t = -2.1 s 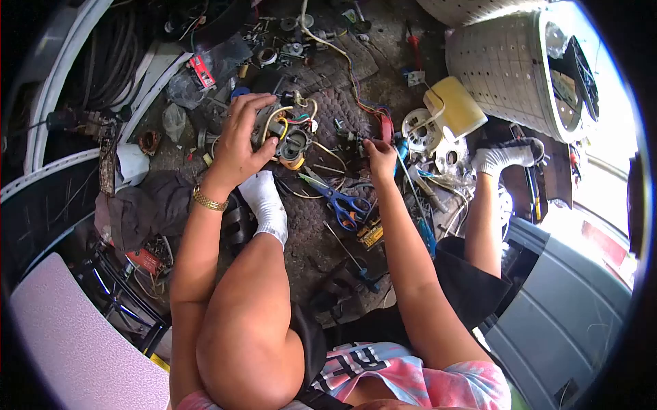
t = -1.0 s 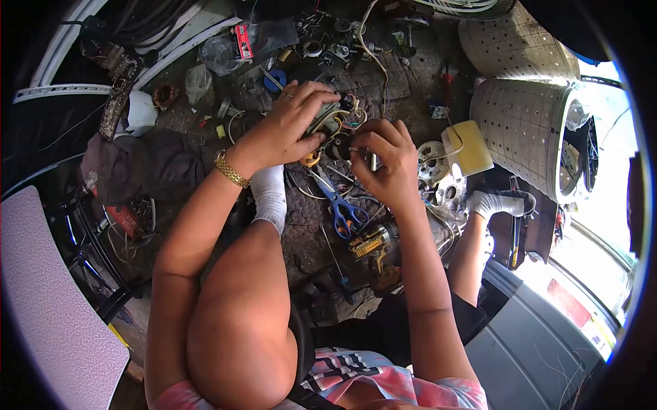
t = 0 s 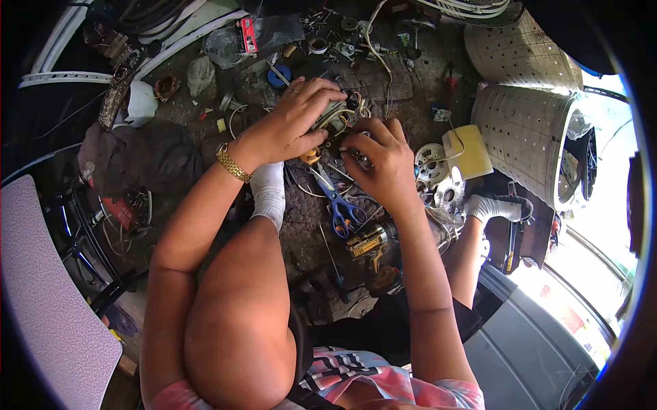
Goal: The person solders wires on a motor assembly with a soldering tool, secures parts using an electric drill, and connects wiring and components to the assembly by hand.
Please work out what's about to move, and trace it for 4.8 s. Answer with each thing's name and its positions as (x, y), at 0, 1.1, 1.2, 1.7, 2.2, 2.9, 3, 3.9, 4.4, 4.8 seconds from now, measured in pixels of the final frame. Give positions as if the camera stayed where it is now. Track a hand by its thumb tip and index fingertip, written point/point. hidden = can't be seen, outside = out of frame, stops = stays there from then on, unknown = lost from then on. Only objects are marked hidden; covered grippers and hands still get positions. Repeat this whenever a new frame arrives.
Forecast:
metal motor assembly with wires: (335, 121) (331, 118) (332, 118) (334, 115) (334, 114) (333, 115) (334, 114) (334, 129) (347, 131) (343, 129)
left hand: (321, 132)/(344, 96) (325, 134)/(346, 98) (326, 135)/(346, 99) (329, 136)/(344, 112) (329, 136)/(342, 122) (327, 136)/(339, 124) (327, 136)/(339, 124) (322, 147)/(322, 138) (331, 155)/(331, 143) (326, 152)/(332, 142)
right hand: (351, 155)/(348, 146) (335, 156)/(335, 148) (337, 156)/(337, 148) (340, 157)/(341, 148) (345, 155)/(352, 137) (342, 159)/(341, 145) (341, 158)/(340, 145) (366, 190)/(368, 189) (414, 215)/(419, 211) (361, 252)/(391, 237)

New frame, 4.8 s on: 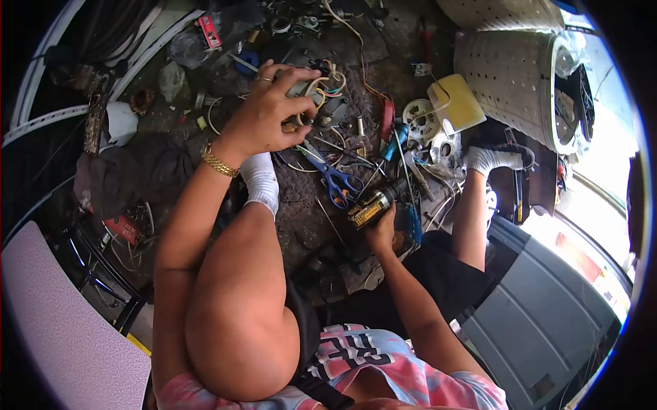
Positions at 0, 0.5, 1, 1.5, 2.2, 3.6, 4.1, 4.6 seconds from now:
metal motor assembly with wires: (313, 98) (307, 95) (304, 94) (307, 95) (307, 94) (310, 111) (306, 116) (310, 112)
yellow and black cordless drill: (370, 208) (425, 208) (384, 152) (387, 152) (386, 151) (392, 123) (385, 104) (400, 89)
left hand: (301, 126)/(304, 114) (305, 126)/(304, 117) (304, 127)/(301, 119) (306, 128)/(305, 119) (305, 128)/(306, 117) (295, 134)/(329, 92) (295, 137)/(327, 99) (295, 133)/(323, 93)
right hand: (365, 221)/(392, 201) (413, 238)/(423, 207) (410, 200)/(405, 163) (408, 199)/(404, 164) (411, 196)/(406, 169) (416, 177)/(408, 142) (416, 158)/(407, 123) (429, 141)/(414, 112)

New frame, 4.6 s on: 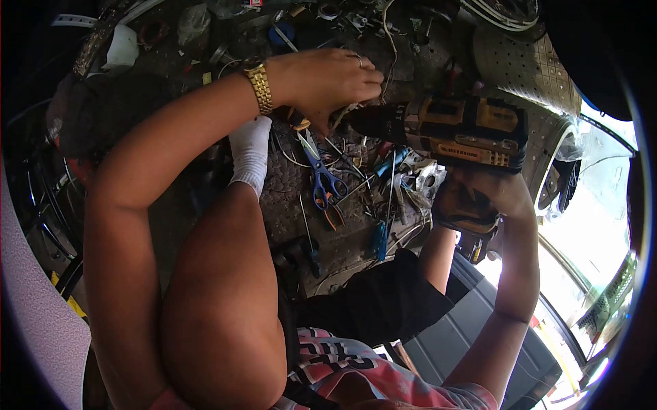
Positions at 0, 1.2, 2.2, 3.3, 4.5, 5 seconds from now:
metal motor assembly with wires: (344, 111) (360, 104) (365, 111) (370, 95) (368, 99) (370, 109)
yellow and black cordless drill: (462, 133) (330, 219) stops
small metal screw: hidden hidden hidden (408, 108) hidden (376, 114)
left hand: (320, 125)/(365, 98) (347, 107)/(365, 86) (360, 121)/(369, 103) (356, 89)/(384, 70) (344, 112)/(378, 97) (342, 118)/(372, 119)
right hand: (456, 181)/(449, 150) (350, 198)/(358, 177) (371, 141)/(392, 132) (414, 121)/(415, 120) (376, 117)/(374, 110) (381, 118)/(374, 116)

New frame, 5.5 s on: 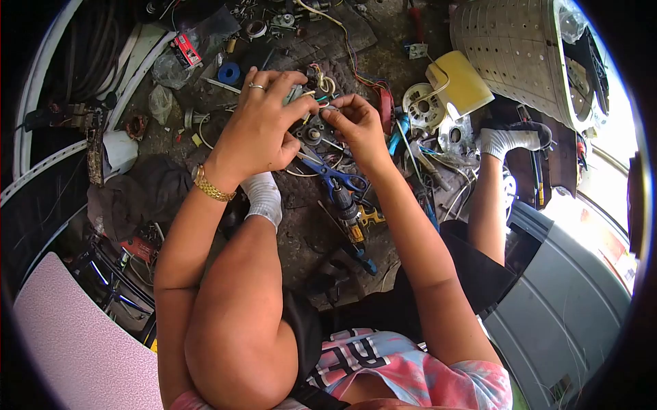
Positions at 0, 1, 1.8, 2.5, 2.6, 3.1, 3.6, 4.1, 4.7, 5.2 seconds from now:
metal motor assembly with wires: (306, 111) (289, 105) (291, 105) (289, 104) (286, 104) (279, 105) (285, 101) (294, 104) stops
small metal screw: (324, 108) hidden hidden hidden hidden hidden hidden hidden (345, 122) hidden
left hand: (287, 133)/(310, 104) (275, 129)/(296, 109) (284, 123)/(293, 96) (300, 118)/(291, 109) (295, 117)/(289, 106) (279, 110)/(277, 100) (281, 132)/(294, 114) (282, 134)/(291, 117) (282, 133)/(289, 115) (287, 134)/(299, 114)
right hand: (323, 112)/(330, 106) (305, 119)/(320, 96) (306, 118)/(317, 110) (301, 118)/(308, 102) (301, 116)/(306, 101) (295, 118)/(302, 102) (301, 112)/(308, 96) (368, 132)/(367, 121) (352, 120)/(346, 117) (326, 113)/(345, 107)

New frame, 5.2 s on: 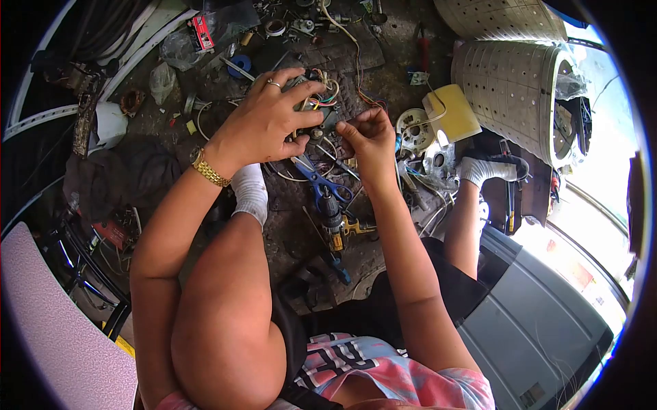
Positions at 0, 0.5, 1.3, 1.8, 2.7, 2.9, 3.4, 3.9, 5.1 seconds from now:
yellow and black cordless drill: (334, 225) (334, 225) (335, 238) (460, 158) (443, 125) (440, 126) (442, 125) (439, 130) (424, 125)
right hand: (339, 122)/(357, 120) (335, 127)/(348, 120) (355, 248)/(350, 226) (460, 193)/(457, 171) (452, 162)/(443, 145) (449, 163)/(435, 144) (451, 168)/(438, 146) (444, 170)/(435, 152) (427, 173)/(421, 129)

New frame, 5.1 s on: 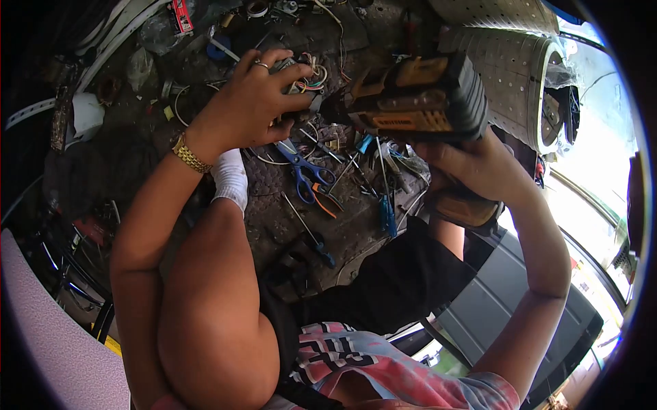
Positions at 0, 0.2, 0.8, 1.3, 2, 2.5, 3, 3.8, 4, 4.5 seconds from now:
metal motor assembly with wires: (298, 90) (293, 86) (285, 84) (294, 86) (282, 119) (275, 146) (291, 150) (294, 152) (292, 150) (285, 147)
yellow and black cordless drill: (416, 102) (421, 156) (302, 208) (296, 208) (296, 208) (296, 208) (296, 208) (296, 208) (296, 208) (291, 212)
small metal screw: hidden hidden hidden hidden (364, 244) (330, 203) (294, 160) hidden hidden hidden
left hand: (284, 120)/(300, 102) (278, 115)/(298, 94) (260, 98)/(290, 74) (275, 104)/(299, 74) (277, 130)/(299, 104) (275, 163)/(290, 134) (284, 165)/(301, 147) (292, 164)/(304, 153) (289, 166)/(300, 154) (286, 162)/(294, 149)
right hand: (417, 152)/(411, 108) (419, 211)/(424, 148) (324, 212)/(314, 202) (316, 113)/(317, 106) (371, 252)/(369, 239) (342, 242)/(343, 228) (299, 162)/(297, 157) (298, 147)/(299, 151) (305, 173)/(310, 168) (313, 215)/(302, 197)

